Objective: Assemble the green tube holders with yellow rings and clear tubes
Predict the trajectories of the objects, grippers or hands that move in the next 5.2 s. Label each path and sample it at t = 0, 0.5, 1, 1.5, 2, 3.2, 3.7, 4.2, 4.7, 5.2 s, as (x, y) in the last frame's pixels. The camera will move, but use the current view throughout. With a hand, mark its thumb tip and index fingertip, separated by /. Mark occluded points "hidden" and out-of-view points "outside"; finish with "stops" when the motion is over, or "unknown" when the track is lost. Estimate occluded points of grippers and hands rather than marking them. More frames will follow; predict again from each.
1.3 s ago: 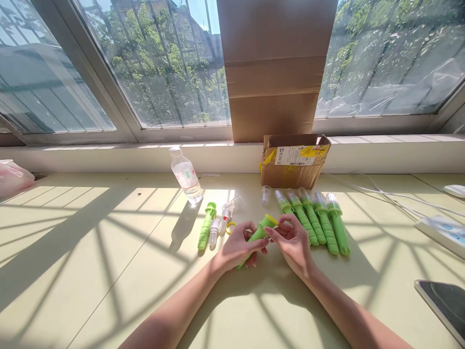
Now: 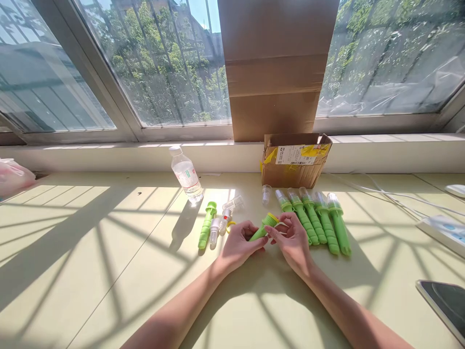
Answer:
left hand: (274, 239)/(259, 239) (267, 236)/(261, 228) (266, 235)/(260, 236) (267, 233)/(259, 236) (267, 230)/(260, 236) (268, 232)/(256, 231) (266, 231)/(258, 237) (264, 229)/(259, 242) (268, 234)/(259, 236) (265, 231)/(260, 243)

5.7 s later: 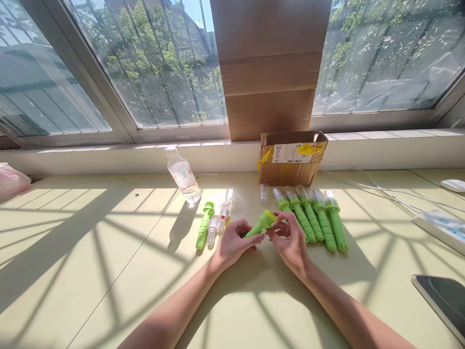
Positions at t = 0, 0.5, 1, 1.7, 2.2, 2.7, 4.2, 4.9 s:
left hand: (267, 235)/(255, 237) (261, 227)/(257, 246) (267, 234)/(257, 238) (265, 231)/(261, 243) (267, 231)/(258, 238) (269, 234)/(254, 236) (267, 231)/(267, 244) (268, 232)/(264, 240)

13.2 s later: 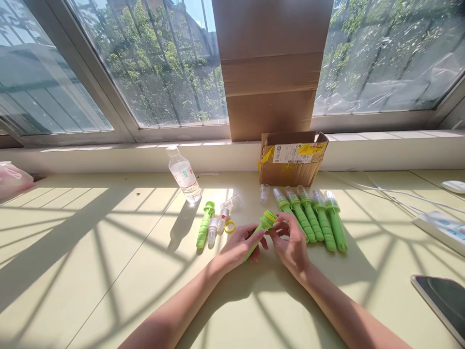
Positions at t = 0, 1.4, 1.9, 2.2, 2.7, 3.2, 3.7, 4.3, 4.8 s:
left hand: (269, 230)/(267, 244) (264, 224)/(264, 243) (270, 231)/(261, 236) (269, 228)/(257, 237) (267, 227)/(265, 240) (271, 233)/(259, 235) (271, 233)/(260, 243) (268, 230)/(263, 251) (267, 228)/(265, 251)

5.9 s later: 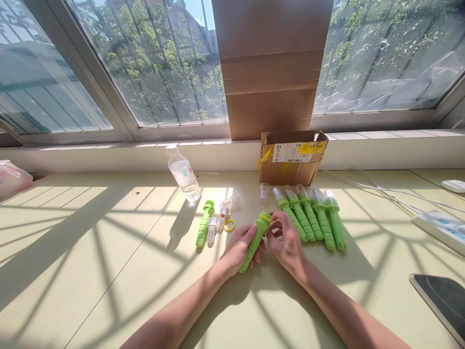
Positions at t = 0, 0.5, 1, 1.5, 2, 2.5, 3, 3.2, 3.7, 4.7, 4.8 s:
left hand: (262, 224)/(263, 243) (269, 229)/(261, 235) (267, 227)/(255, 236) (262, 226)/(254, 237) (270, 237)/(259, 237) (271, 231)/(269, 242) (271, 230)/(258, 236) (268, 230)/(258, 239) (266, 228)/(262, 243) (264, 225)/(263, 241) (269, 231)/(264, 238)

